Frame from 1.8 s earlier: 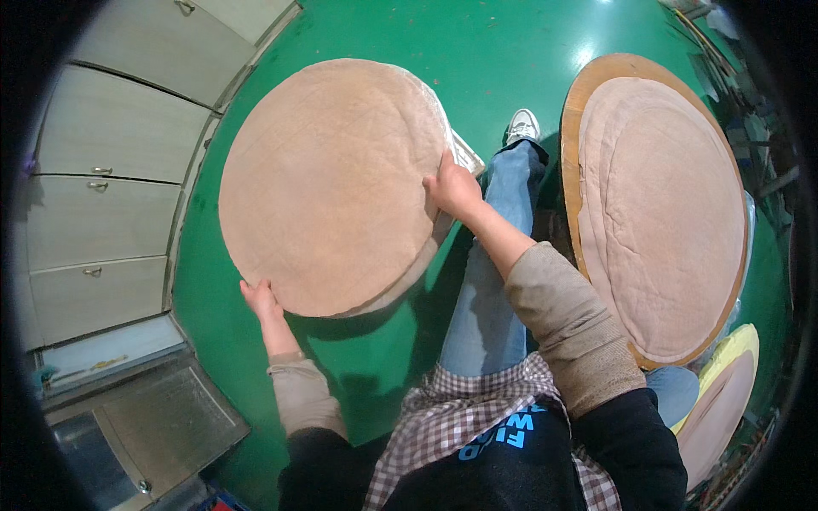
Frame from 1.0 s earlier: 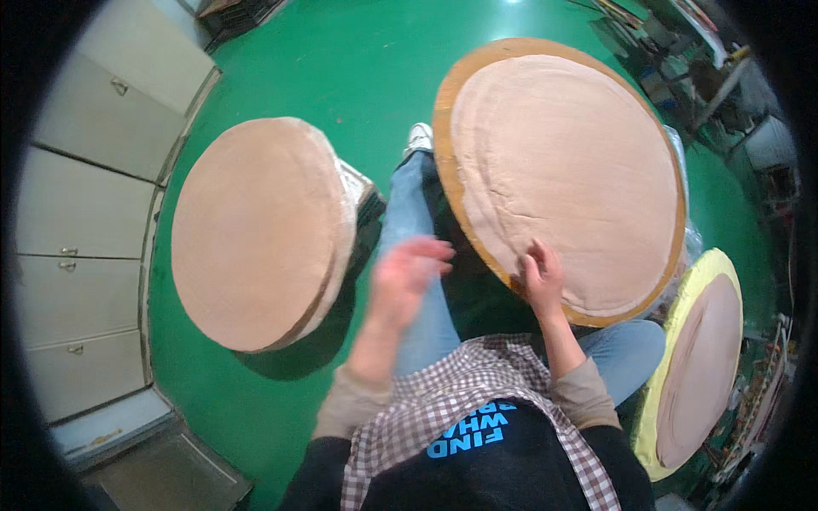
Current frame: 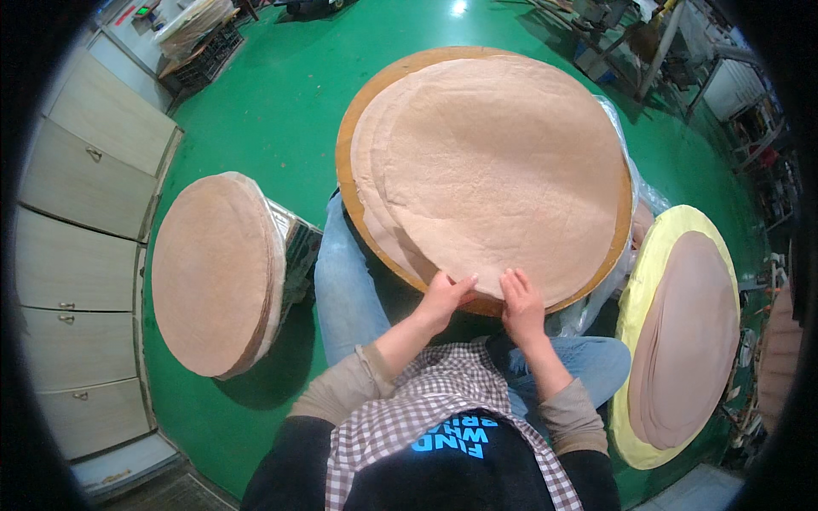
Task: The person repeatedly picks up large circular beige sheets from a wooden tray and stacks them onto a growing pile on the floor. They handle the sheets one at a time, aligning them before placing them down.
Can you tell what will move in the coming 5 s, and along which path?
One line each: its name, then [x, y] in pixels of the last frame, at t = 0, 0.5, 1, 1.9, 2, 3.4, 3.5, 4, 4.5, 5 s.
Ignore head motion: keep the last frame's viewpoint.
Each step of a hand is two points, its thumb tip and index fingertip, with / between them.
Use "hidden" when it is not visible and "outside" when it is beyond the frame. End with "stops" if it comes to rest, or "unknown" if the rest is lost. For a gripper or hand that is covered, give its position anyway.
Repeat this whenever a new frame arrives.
bunch of round beige sheets with a torn edge: [501, 172] [496, 170] [498, 172] [485, 162] [486, 161] [488, 162] [488, 156] [489, 165] stops
left hand: [469, 276]/[468, 263] [396, 208]/[388, 199] [445, 238]/[452, 233] [428, 230]/[420, 213] [429, 231]/[419, 213] [436, 233]/[420, 221] [432, 230]/[418, 221] [416, 229]/[430, 216] [410, 228]/[428, 216] [435, 230]/[435, 222]
right hand: [511, 295]/[507, 275] [509, 272]/[505, 255] [511, 280]/[506, 256] [491, 258]/[482, 238] [492, 258]/[482, 238] [506, 260]/[501, 241] [528, 230]/[521, 216] [496, 270]/[493, 249] [522, 250]/[512, 228] [512, 261]/[508, 242]

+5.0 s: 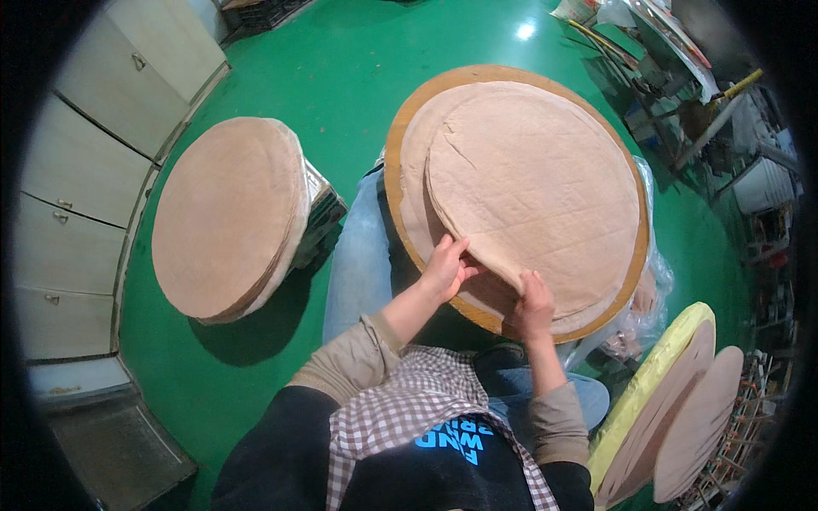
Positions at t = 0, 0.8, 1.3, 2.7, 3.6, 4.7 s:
bunch of round beige sheets with a torn edge: [533, 194] [538, 195] [538, 194] [562, 122] [535, 191] [535, 195]
left hand: [465, 238]/[465, 229] [452, 233]/[441, 221] [454, 240]/[452, 224] [465, 237]/[466, 234] [469, 249]/[476, 235] [461, 238]/[463, 227]
right hand: [525, 287]/[527, 269] [524, 290]/[521, 270] [523, 290]/[521, 267] [632, 190]/[627, 177] [517, 284]/[516, 267] [505, 289]/[510, 269]

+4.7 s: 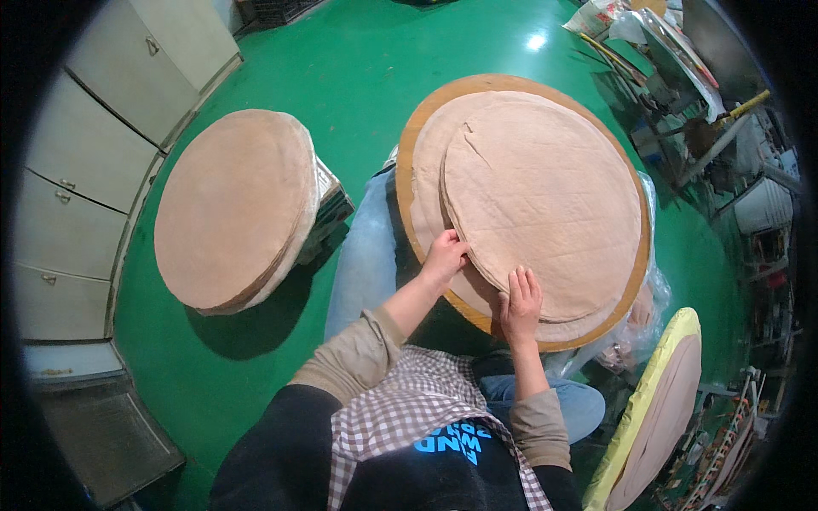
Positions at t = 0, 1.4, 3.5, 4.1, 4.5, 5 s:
bunch of round beige sheets with a torn edge: [542, 204] [525, 193] [523, 193] [532, 216] [545, 208] [531, 213]
left hand: [468, 243]/[470, 232] [450, 229]/[448, 220] [473, 262]/[473, 248] [430, 243]/[415, 222] [425, 237]/[413, 222] [461, 263]/[464, 249]
right hand: [508, 296]/[514, 275] [513, 285]/[508, 266] [516, 270]/[518, 254] [543, 306]/[538, 289] [558, 299]/[558, 279] [469, 340]/[472, 318]

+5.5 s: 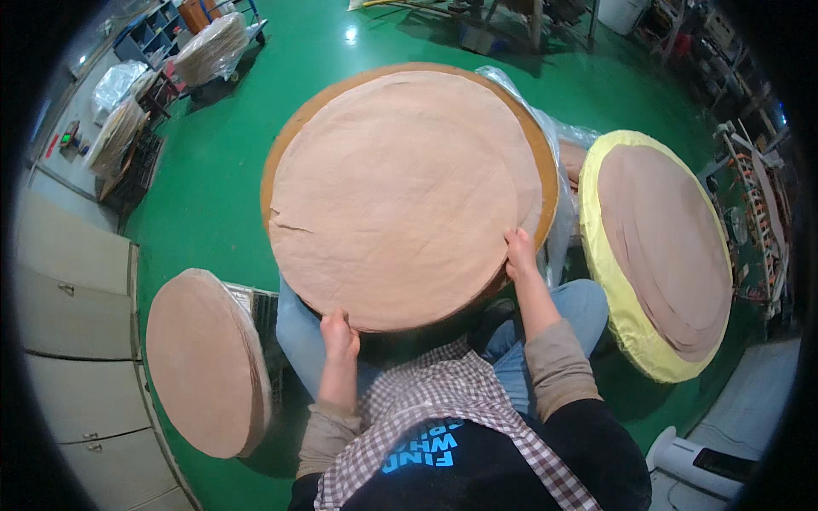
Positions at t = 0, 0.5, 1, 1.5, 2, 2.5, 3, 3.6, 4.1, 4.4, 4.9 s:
bunch of round beige sheets with a torn edge: [394, 210] [391, 210] [373, 225] [175, 346] [204, 363] stops
left hand: [345, 311]/[338, 295] [324, 310]/[313, 292] [295, 290]/[297, 282] [166, 435]/[165, 428] [227, 453]/[227, 455] [227, 450]/[221, 458] [227, 450]/[219, 456] [228, 449]/[218, 450] [224, 449]/[210, 453] [265, 392]/[241, 382] [269, 385]/[251, 375]
right hand: [502, 228]/[496, 224] [496, 240]/[490, 240] [503, 247]/[497, 241] [255, 277]/[255, 280] [240, 306]/[245, 300] [236, 312]/[242, 303] [243, 317]/[249, 303] [245, 313]/[251, 303] [246, 315]/[253, 305] [260, 308]/[262, 304] [336, 304]/[332, 296]

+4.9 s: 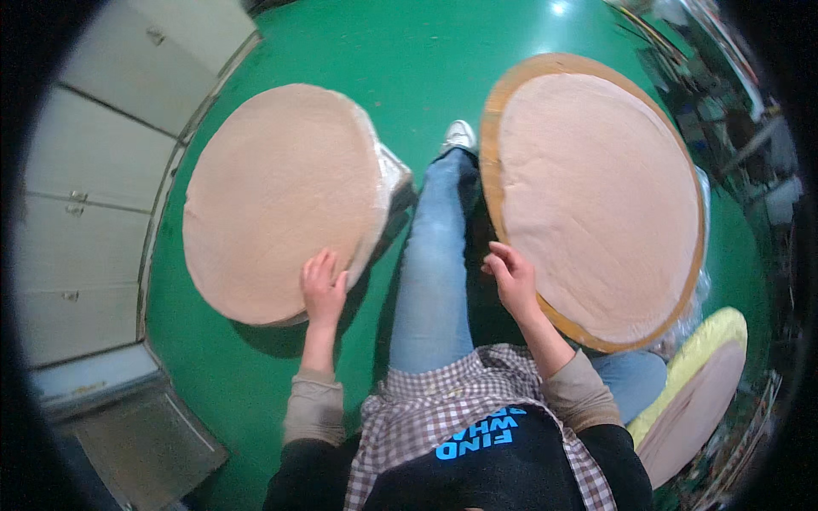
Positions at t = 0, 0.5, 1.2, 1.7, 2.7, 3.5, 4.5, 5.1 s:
bunch of round beige sheets: [597, 202] [597, 202] [601, 201] [601, 197] [627, 208] [623, 220] [667, 195] [615, 184]
left hand: [345, 275]/[334, 252] [511, 251]/[509, 243] [529, 260]/[536, 261] [522, 259]/[529, 257] [550, 210]/[553, 209] [545, 220]/[543, 211] [542, 219]/[536, 204] [564, 230]/[561, 216]
right hand: [494, 258]/[492, 246] [603, 310]/[624, 294] [655, 262]/[657, 269] [651, 254]/[650, 255] [632, 312]/[629, 315] [648, 288]/[651, 265] [667, 281]/[668, 264] [594, 253]/[601, 238]

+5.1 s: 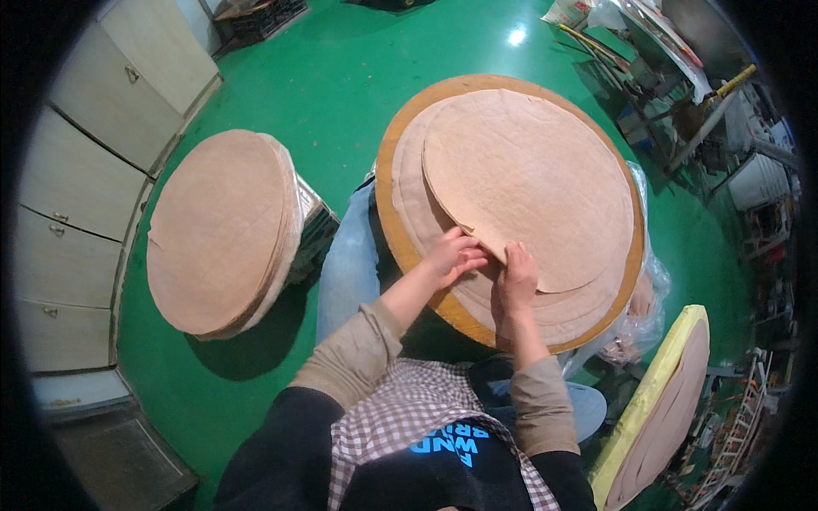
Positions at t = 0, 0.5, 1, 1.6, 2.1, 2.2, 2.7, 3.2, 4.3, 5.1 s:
bunch of round beige sheets: [520, 188] [513, 195] [507, 199] [535, 200] [537, 214] [537, 213] [537, 208] [536, 193] [514, 196] [509, 200]
left hand: [467, 239]/[467, 226] [419, 227]/[416, 215] [449, 240]/[458, 237] [438, 233]/[434, 222] [450, 233]/[448, 227] [453, 235]/[453, 231] [464, 243]/[463, 232] [450, 219]/[451, 211] [422, 225]/[421, 212] [446, 258]/[449, 241]
right hand: [506, 258]/[512, 243] [509, 288]/[505, 271] [478, 281]/[484, 260] [543, 301]/[542, 280] [531, 312]/[529, 293] [529, 311]/[527, 292] [564, 280]/[564, 265] [529, 281]/[526, 262] [508, 287]/[505, 270] [493, 283]/[494, 267]

